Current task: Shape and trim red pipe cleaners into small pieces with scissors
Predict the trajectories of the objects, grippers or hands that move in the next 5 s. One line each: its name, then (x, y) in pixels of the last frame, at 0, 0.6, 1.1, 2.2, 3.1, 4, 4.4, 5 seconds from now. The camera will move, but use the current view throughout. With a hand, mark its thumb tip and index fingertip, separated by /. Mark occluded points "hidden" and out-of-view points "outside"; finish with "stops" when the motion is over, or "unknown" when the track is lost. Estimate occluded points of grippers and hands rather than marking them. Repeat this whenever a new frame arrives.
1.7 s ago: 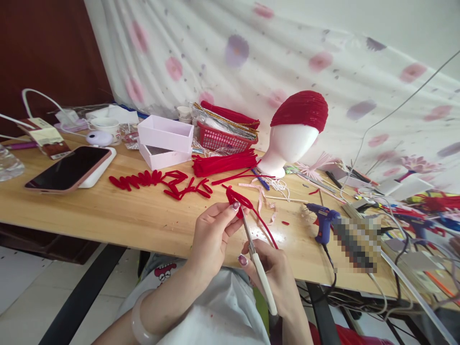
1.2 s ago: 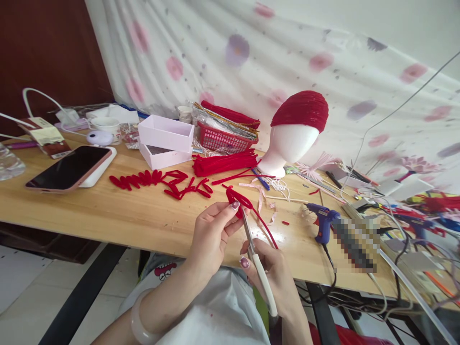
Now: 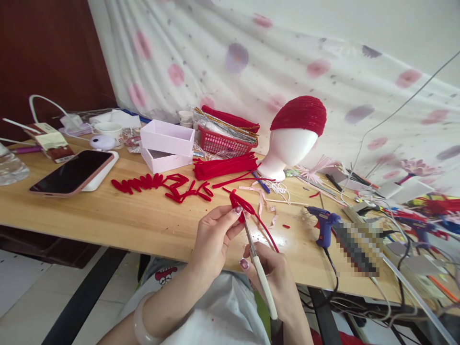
white-handled scissors: (254, 257) (254, 255) (254, 255) (254, 257) (284, 249) (307, 232) (298, 226) (255, 216)
folded red pipe cleaner: (241, 205) (238, 203) (240, 201) (240, 203) (220, 195) (236, 203) (240, 204) (240, 225)
left hand: (243, 208)/(240, 210) (239, 206)/(236, 207) (241, 206)/(240, 208) (241, 207)/(240, 207) (216, 201)/(220, 199) (233, 209)/(236, 209) (235, 208)/(243, 210) (246, 227)/(234, 223)
right hand: (235, 263)/(245, 266) (235, 264)/(243, 264) (235, 260)/(244, 266) (233, 262)/(246, 267) (271, 249)/(277, 231) (284, 214)/(287, 211) (278, 211)/(278, 209) (261, 217)/(251, 205)

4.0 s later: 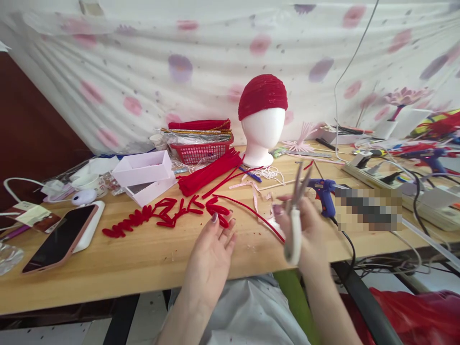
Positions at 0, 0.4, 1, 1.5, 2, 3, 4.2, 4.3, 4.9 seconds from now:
white-handled scissors: (294, 215) (285, 211) (244, 214) (268, 248) (260, 269) (259, 265) stops
folded red pipe cleaner: (217, 211) (221, 211) (212, 239) (200, 214) (214, 217) (216, 216) (215, 215) (215, 215) (219, 217)
left hand: (216, 217)/(219, 217) (219, 216)/(224, 216) (218, 239)/(206, 238) (204, 220)/(201, 223) (220, 219)/(221, 220) (222, 220)/(219, 223) (221, 218)/(221, 222) (221, 218)/(220, 222) (227, 221)/(222, 225)
right hand: (265, 205)/(271, 199) (260, 203)/(263, 199) (250, 213)/(237, 205) (250, 258)/(246, 244) (247, 293)/(254, 285) (246, 285)/(257, 280) (245, 288)/(256, 277) (246, 286)/(258, 278) (244, 282)/(260, 280)

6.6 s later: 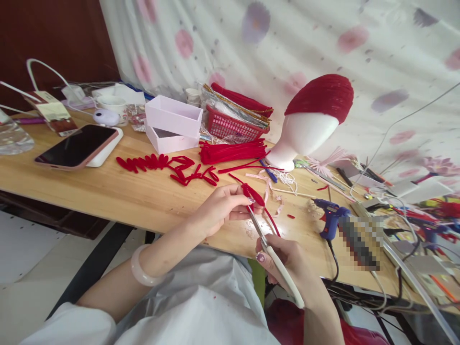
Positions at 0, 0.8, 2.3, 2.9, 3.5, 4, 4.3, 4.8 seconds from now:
white-handled scissors: (267, 248) (269, 248) (278, 254) stops
left hand: (255, 201)/(252, 201) (254, 199)/(248, 201) (259, 193)/(255, 194) (266, 199)/(261, 201) (263, 198)/(259, 200) (261, 195)/(257, 199) (261, 200)/(257, 202) (265, 198)/(255, 202)
right hand: (249, 258)/(261, 260) (251, 256)/(261, 260) (263, 261)/(264, 249) (263, 270)/(261, 258) (262, 269)/(263, 259) (260, 263)/(265, 258) stops

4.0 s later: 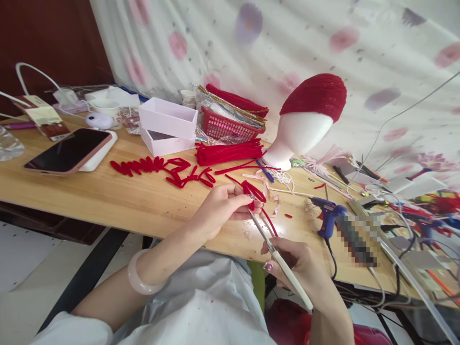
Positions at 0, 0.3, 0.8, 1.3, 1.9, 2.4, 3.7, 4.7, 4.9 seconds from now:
white-handled scissors: (274, 253) (273, 254) (274, 253) (273, 253) (272, 256) (270, 256) (278, 241) (319, 247) (336, 242)
folded red pipe cleaner: (253, 193) (253, 196) (254, 193) (252, 194) (252, 197) (253, 201) (254, 184) (259, 184) (267, 196)
left hand: (256, 196)/(252, 200) (256, 201)/(252, 203) (260, 199)/(250, 203) (257, 199)/(248, 203) (258, 203)/(251, 204) (257, 207)/(253, 208) (260, 191)/(252, 193) (268, 193)/(257, 198) (257, 216)/(255, 213)
right hand: (257, 264)/(263, 259) (256, 264)/(263, 260) (256, 262)/(264, 259) (255, 263)/(263, 260) (257, 264)/(273, 271) (256, 266)/(268, 271) (285, 236)/(258, 241) (343, 244)/(296, 264) (358, 235)/(312, 247)

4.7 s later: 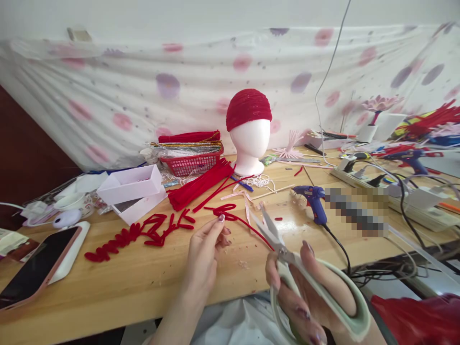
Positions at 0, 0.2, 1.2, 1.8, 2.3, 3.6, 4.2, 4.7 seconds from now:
white-handled scissors: (286, 257) (302, 241) (284, 229) (270, 244) (262, 236) (228, 256) stops
folded red pipe cleaner: (223, 211) (240, 215) stops
folded red pipe cleaner: (185, 219) (185, 219) (182, 222) (206, 228) (238, 245) (226, 248) (227, 249) (242, 240)
left hand: (229, 218)/(226, 226) (237, 242)/(236, 238) (166, 243)/(176, 227) (196, 229)/(207, 228) (225, 245)/(237, 249) (207, 246)/(217, 230) (210, 244)/(216, 239) (215, 247)/(222, 241)
right hand: (301, 245)/(274, 287) (312, 227)/(287, 257) (282, 223)/(271, 227) (246, 248)/(252, 236) (236, 252)/(246, 234) (227, 257)/(216, 253) (236, 254)/(225, 258) (227, 247)/(230, 250)

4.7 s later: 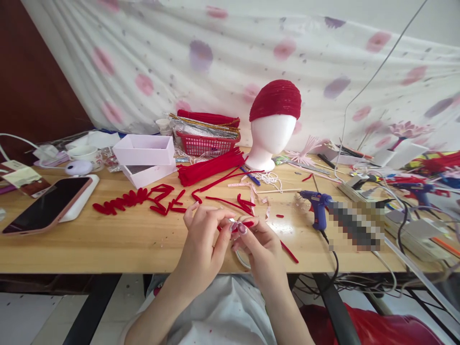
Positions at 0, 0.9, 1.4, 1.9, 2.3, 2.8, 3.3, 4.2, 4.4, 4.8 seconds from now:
white-handled scissors: (239, 240) (239, 240) (239, 240) (239, 240) (239, 240) (240, 230) (252, 229) (212, 261) stops
folded red pipe cleaner: (243, 226) (246, 231) (248, 234) (230, 237) (216, 219) (174, 206) (182, 211) (184, 218) stops
left hand: (226, 223)/(234, 220) (228, 232)/(228, 225) (229, 233)/(230, 226) (218, 219)/(214, 209) (218, 220)/(219, 223) (176, 207)/(176, 208) (183, 209)/(183, 212) (183, 211)/(186, 218) stops
right hand: (239, 226)/(239, 230) (246, 236)/(245, 230) (259, 232)/(253, 233) (244, 229)/(243, 250) (235, 227)/(229, 236) (246, 245)/(248, 234) (257, 240)/(253, 237) (203, 287)/(222, 274) stops

